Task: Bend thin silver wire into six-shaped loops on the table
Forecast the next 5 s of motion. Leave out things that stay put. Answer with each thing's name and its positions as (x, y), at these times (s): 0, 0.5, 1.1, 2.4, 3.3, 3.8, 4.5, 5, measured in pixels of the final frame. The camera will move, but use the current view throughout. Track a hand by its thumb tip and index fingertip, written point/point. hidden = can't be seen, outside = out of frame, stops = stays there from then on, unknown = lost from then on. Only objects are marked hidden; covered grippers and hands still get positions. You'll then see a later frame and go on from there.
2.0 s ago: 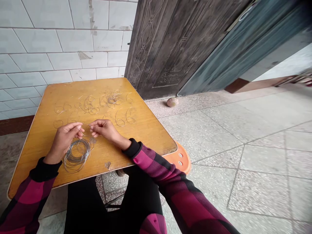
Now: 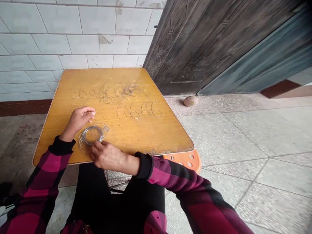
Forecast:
thin silver wire piece: hidden (99, 131) (104, 108) (101, 99) (102, 89) (92, 112) (97, 109) (96, 112)
left hand: (96, 113)/(96, 112) (96, 112)/(96, 113) (97, 112)/(97, 111) (97, 113)/(97, 115) (75, 101)/(73, 100) (91, 108)/(90, 108) (64, 99)/(60, 99) (98, 111)/(98, 111)
right hand: (93, 154)/(95, 155) (102, 134)/(101, 136) (110, 109)/(111, 111) (111, 115)/(108, 114) (111, 112)/(111, 110) (106, 116)/(105, 115) (108, 113)/(108, 112) (107, 113)/(107, 111)

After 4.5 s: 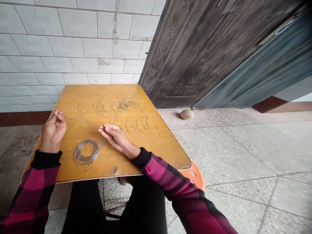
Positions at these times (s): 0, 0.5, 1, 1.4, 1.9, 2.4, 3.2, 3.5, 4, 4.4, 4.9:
thin silver wire piece: (93, 124) (92, 126) (88, 118) (90, 119) (93, 119) (93, 119) (91, 121) (91, 121) (93, 128) (95, 127) (100, 124)
left hand: (62, 113)/(58, 113) (94, 125)/(93, 125) (90, 123)/(91, 125) (93, 125)/(94, 126) (94, 126)/(97, 131) (94, 126)/(95, 130) (91, 125)/(91, 129) (90, 125)/(90, 128) (90, 124)/(92, 127) (94, 126)/(94, 127) (92, 125)/(93, 125)
right hand: (104, 128)/(104, 126) (102, 127)/(102, 126) (106, 124)/(104, 120) (107, 126)/(101, 117) (106, 128)/(98, 120) (107, 129)/(96, 122) (100, 127)/(98, 126) (100, 128)/(98, 126) (102, 128)/(103, 123) (103, 127)/(103, 121) (108, 123)/(108, 119)

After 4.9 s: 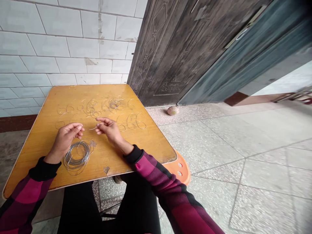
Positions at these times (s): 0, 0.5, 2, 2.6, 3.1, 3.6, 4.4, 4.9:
coiled bundle of silver wire: (78, 155) (77, 158) (76, 154) (68, 150) (71, 151) stops
thin silver wire piece: (89, 125) (99, 124) (96, 130) (96, 130) (90, 133) (94, 131) (98, 130) (99, 129)
left hand: (82, 127)/(83, 127) (90, 144)/(91, 142) (72, 155)/(76, 143) (55, 146)/(59, 148) (55, 149)/(60, 148) (91, 131)/(93, 132) (92, 129)/(92, 130) (56, 145)/(56, 143)
right hand: (97, 124)/(97, 119) (103, 124)/(103, 121) (83, 165)/(87, 143) (80, 155)/(80, 136) (90, 136)/(89, 133) (96, 140)/(96, 142) (100, 137)/(101, 139) (87, 146)/(85, 145)

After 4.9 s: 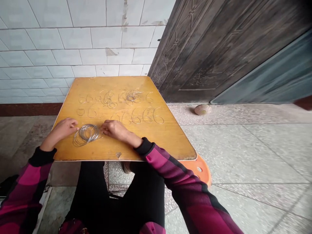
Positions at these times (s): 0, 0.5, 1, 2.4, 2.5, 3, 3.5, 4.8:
thin silver wire piece: hidden (83, 141) (93, 120) (115, 102) (116, 103) (115, 99) (114, 104) (97, 114)
left hand: (78, 128)/(78, 126) (74, 137)/(74, 140) (85, 125)/(85, 126) (94, 117)/(94, 118) (95, 118)/(96, 118) (106, 105)/(107, 104) (111, 106)/(109, 105) (95, 95)/(95, 96)
right hand: (103, 132)/(102, 131) (97, 140)/(94, 138) (98, 125)/(101, 127) (126, 100)/(125, 102) (128, 100)/(127, 102) (126, 103)/(126, 103) (120, 107)/(120, 107) (104, 131)/(101, 128)

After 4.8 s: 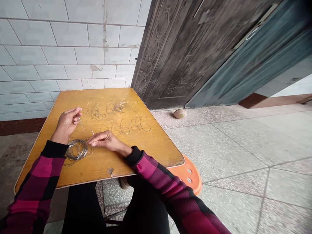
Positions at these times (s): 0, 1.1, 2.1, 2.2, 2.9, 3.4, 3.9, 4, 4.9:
thin silver wire piece: (83, 129) (98, 120) (97, 117) (96, 116) (97, 117) (95, 115) (96, 114) (96, 114) (97, 118)
left hand: (81, 108)/(81, 110) (97, 118)/(96, 118) (99, 122)/(100, 124) stops
right hand: (92, 146)/(89, 143) (108, 119)/(106, 111) (108, 122)/(102, 116) (106, 121)/(102, 116) (106, 118)/(105, 120) (105, 118)/(105, 120) (108, 118)/(107, 116) (106, 119)/(104, 114) (108, 123)/(102, 118)

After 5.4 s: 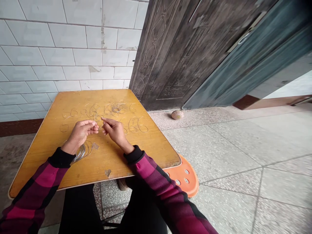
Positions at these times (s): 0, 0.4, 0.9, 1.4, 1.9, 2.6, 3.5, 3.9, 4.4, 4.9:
coiled bundle of silver wire: (81, 152) (81, 152) (81, 152) (81, 152) (81, 152) (69, 155) (56, 162) (56, 162) (56, 162) (63, 159)
thin silver wire piece: (95, 119) (93, 117) (95, 117) (99, 120) (90, 130) (93, 133) stops
thin silver wire piece: hidden hidden hidden hidden hidden hidden (73, 112) (103, 119) (106, 130) (103, 128)
left hand: (97, 123)/(97, 125) (96, 122)/(96, 124) (96, 122)/(96, 122) (90, 119)/(88, 117) (78, 125)/(78, 123) (66, 154)/(68, 156) (74, 121)/(73, 122) (100, 127)/(99, 128) (67, 129)/(68, 127) (67, 165)/(56, 145)
right hand: (103, 123)/(100, 118) (103, 121)/(102, 120) (105, 120)/(104, 118) (110, 120)/(108, 119) (96, 132)/(97, 131) (83, 158)/(81, 148) (81, 145)/(82, 133) (109, 130)/(108, 127) (112, 128)/(112, 125) (109, 130)/(109, 126)

